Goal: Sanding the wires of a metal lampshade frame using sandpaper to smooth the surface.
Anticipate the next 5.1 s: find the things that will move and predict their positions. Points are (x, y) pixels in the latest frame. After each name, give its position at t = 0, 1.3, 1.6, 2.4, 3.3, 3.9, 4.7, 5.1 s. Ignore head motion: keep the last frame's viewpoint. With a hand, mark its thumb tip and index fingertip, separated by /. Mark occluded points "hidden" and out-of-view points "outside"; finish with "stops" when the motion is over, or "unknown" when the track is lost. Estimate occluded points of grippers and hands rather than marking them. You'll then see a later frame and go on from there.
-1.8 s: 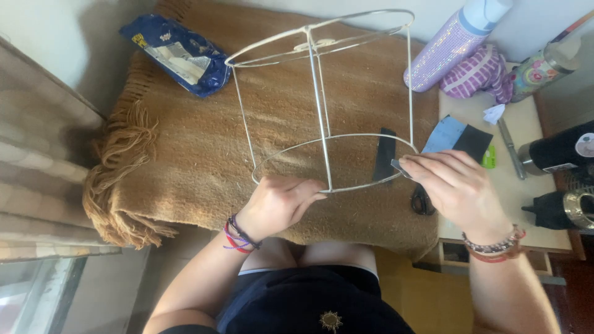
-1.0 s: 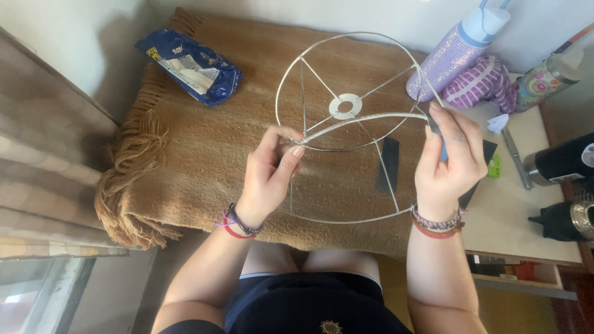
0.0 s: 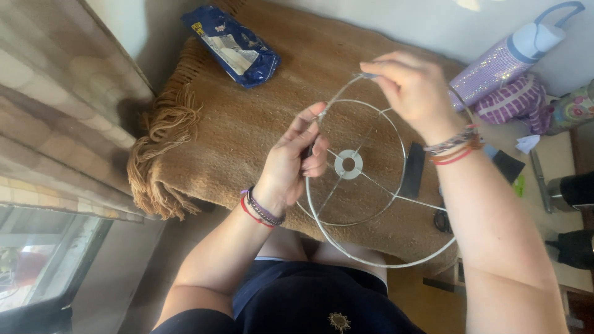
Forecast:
white wire lampshade frame: (371, 165) (330, 102) (331, 102) (351, 79) (347, 77) (344, 75) stops
small folded blue-backed sandpaper piece: (369, 75) (383, 149) (370, 161) (372, 169) (327, 175) (337, 171) (368, 162) (334, 170)
left hand: (315, 127)/(323, 108) (355, 168)/(360, 154) (255, 117)/(246, 103) (293, 127)/(297, 154) (291, 130)/(296, 160) (287, 126)/(294, 157) (292, 125)/(299, 158) (295, 124)/(302, 156)
right hand: (374, 74)/(362, 67) (382, 148)/(386, 149) (370, 166)/(364, 154) (373, 174)/(372, 160) (327, 179)/(323, 165) (344, 178)/(334, 168) (378, 168)/(369, 155) (341, 178)/(332, 165)

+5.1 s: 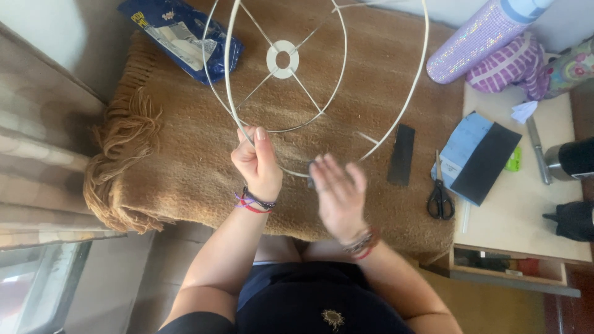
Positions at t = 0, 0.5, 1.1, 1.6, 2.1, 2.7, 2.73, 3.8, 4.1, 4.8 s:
white wire lampshade frame: (309, 61) (306, 61) (317, 62) (293, 60) (243, 72) (242, 76) (240, 77) (243, 74) (254, 74) (278, 71)
small folded blue-backed sandpaper piece: (313, 173) (360, 148) (356, 154) (340, 163) (362, 142) (304, 176) (312, 163) (309, 161) (356, 130) (371, 139)
left hand: (259, 130)/(273, 165) (259, 133)/(270, 166) (268, 131)/(276, 167) (265, 128)/(276, 160) (291, 150)/(294, 179) (282, 157)/(284, 190) (282, 156)/(285, 190) (285, 155)/(284, 190) (294, 158)/(288, 192) (305, 161)/(281, 187)
right hand: (321, 181)/(309, 168) (369, 156)/(361, 142) (365, 166)/(353, 154) (345, 164)/(338, 161) (374, 150)/(365, 140) (317, 185)/(300, 174) (325, 173)/(309, 161) (316, 170)/(313, 153) (348, 144)/(335, 137) (361, 160)/(344, 154)

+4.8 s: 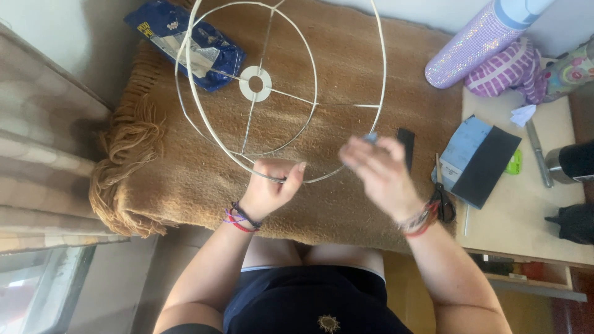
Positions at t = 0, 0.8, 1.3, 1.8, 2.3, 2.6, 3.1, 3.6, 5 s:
white wire lampshade frame: (275, 76) (282, 81) (283, 95) (287, 95) (288, 93) (288, 93) (288, 94) (288, 93) (323, 112)
small folded blue-backed sandpaper piece: (368, 141) (367, 154) (389, 155) (333, 152) (313, 173) (326, 163) (312, 171) (310, 180) (359, 167)
left hand: (303, 164)/(280, 190) (310, 174)/(286, 198) (308, 153)/(321, 181) (294, 155)/(319, 174) (295, 155)/(317, 164) (296, 153)/(319, 166) (295, 156)/(317, 162) (291, 153)/(313, 163) (339, 180)/(334, 177)
right hand: (358, 162)/(342, 156) (377, 158)/(358, 148) (405, 163)/(392, 151) (351, 168)/(336, 149) (327, 174)/(320, 163) (332, 166)/(329, 157) (344, 158)/(335, 147) (322, 185)/(307, 181) (377, 173)/(365, 154)

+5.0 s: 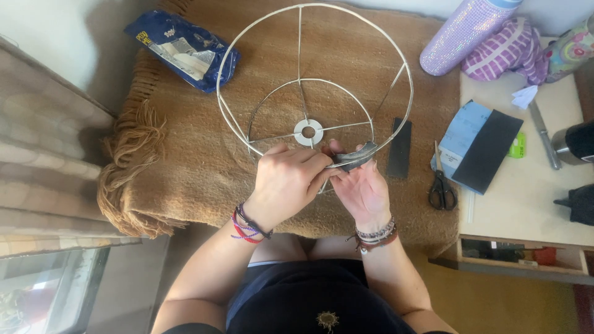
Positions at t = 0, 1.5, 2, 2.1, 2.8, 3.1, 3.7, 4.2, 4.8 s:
white wire lampshade frame: (313, 102) (318, 107) (320, 106) (321, 105) (327, 117) (327, 117) (330, 118) stops
small folded blue-backed sandpaper piece: (355, 157) (393, 200) (375, 179) (372, 180) (356, 175) (358, 173) (365, 173) (366, 178) (366, 172)
left hand: (333, 169)/(328, 166) (369, 218)/(386, 192) (337, 170)/(334, 167) (335, 167)/(335, 165) (335, 163)/(330, 163) (333, 161)/(328, 164) (336, 162)/(334, 162) (343, 165)/(337, 166) (334, 162)/(334, 163)
right hand: (373, 162)/(360, 144) (375, 205)/(377, 199) (363, 180)/(352, 176) (356, 175)/(349, 182) (355, 155)/(349, 165) (357, 155)/(349, 163) (357, 155)/(355, 169) (356, 157)/(354, 181) (365, 154)/(365, 153)

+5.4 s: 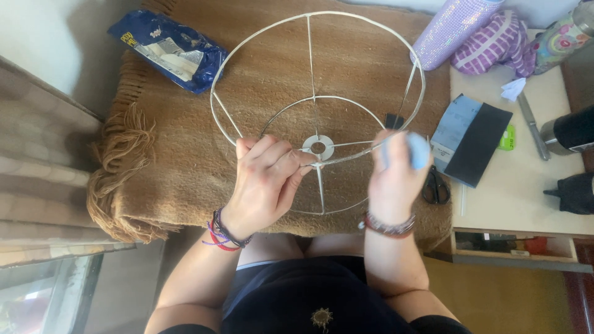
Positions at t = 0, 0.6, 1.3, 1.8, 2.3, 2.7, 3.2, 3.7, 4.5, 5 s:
white wire lampshade frame: (318, 113) (318, 115) (326, 115) (324, 113) (315, 113) (308, 125) (313, 129) (307, 115) (321, 102) (320, 101)
small folded blue-backed sandpaper piece: (407, 151) (404, 156) (395, 173) (390, 174) (364, 163) (386, 141) (385, 165) (385, 175) (383, 181) (401, 169)
left hand: (310, 163)/(312, 167) (316, 170)/(309, 176) (324, 172)/(327, 172) (319, 175)/(321, 175) (286, 157)/(291, 158) (279, 133)/(291, 135) (317, 163)/(320, 161) (328, 195)/(336, 172) (326, 186)/(301, 183) (329, 185)/(300, 182)
right hand: (397, 135)/(393, 144) (390, 137)/(416, 150) (371, 156)/(376, 176) (378, 158)/(378, 171) (358, 142)/(346, 164) (380, 124)/(362, 143) (382, 153)/(373, 169) (376, 163)/(358, 173) (375, 166)/(370, 193) (388, 154)/(379, 180)

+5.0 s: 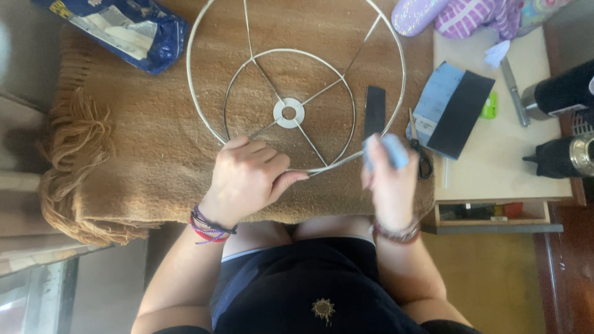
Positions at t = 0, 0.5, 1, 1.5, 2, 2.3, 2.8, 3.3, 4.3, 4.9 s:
white wire lampshade frame: (294, 82) (297, 79) (299, 78) (300, 78) (300, 77) (299, 76) (296, 76) (295, 76) (285, 74) (280, 73)
small folded blue-backed sandpaper piece: (386, 152) (376, 159) (377, 156) (380, 153) (382, 152) (396, 143) (394, 141) (383, 149) (356, 158) (355, 148)
left hand: (309, 175)/(278, 173) (309, 169)/(280, 171) (308, 169)/(279, 172) (309, 169)/(278, 173) (310, 169)/(278, 173) (309, 170)/(277, 175) (312, 168)/(281, 173) (313, 169)/(284, 171) (327, 165)/(308, 169) (302, 167)/(283, 165)
right hand: (372, 137)/(363, 165) (368, 143)/(361, 173) (371, 142)/(365, 157) (375, 137)/(367, 164) (378, 137)/(366, 159) (383, 128)/(384, 163) (378, 128)/(389, 146) (369, 136)/(390, 149) (347, 141)/(342, 181) (338, 134)/(340, 164)

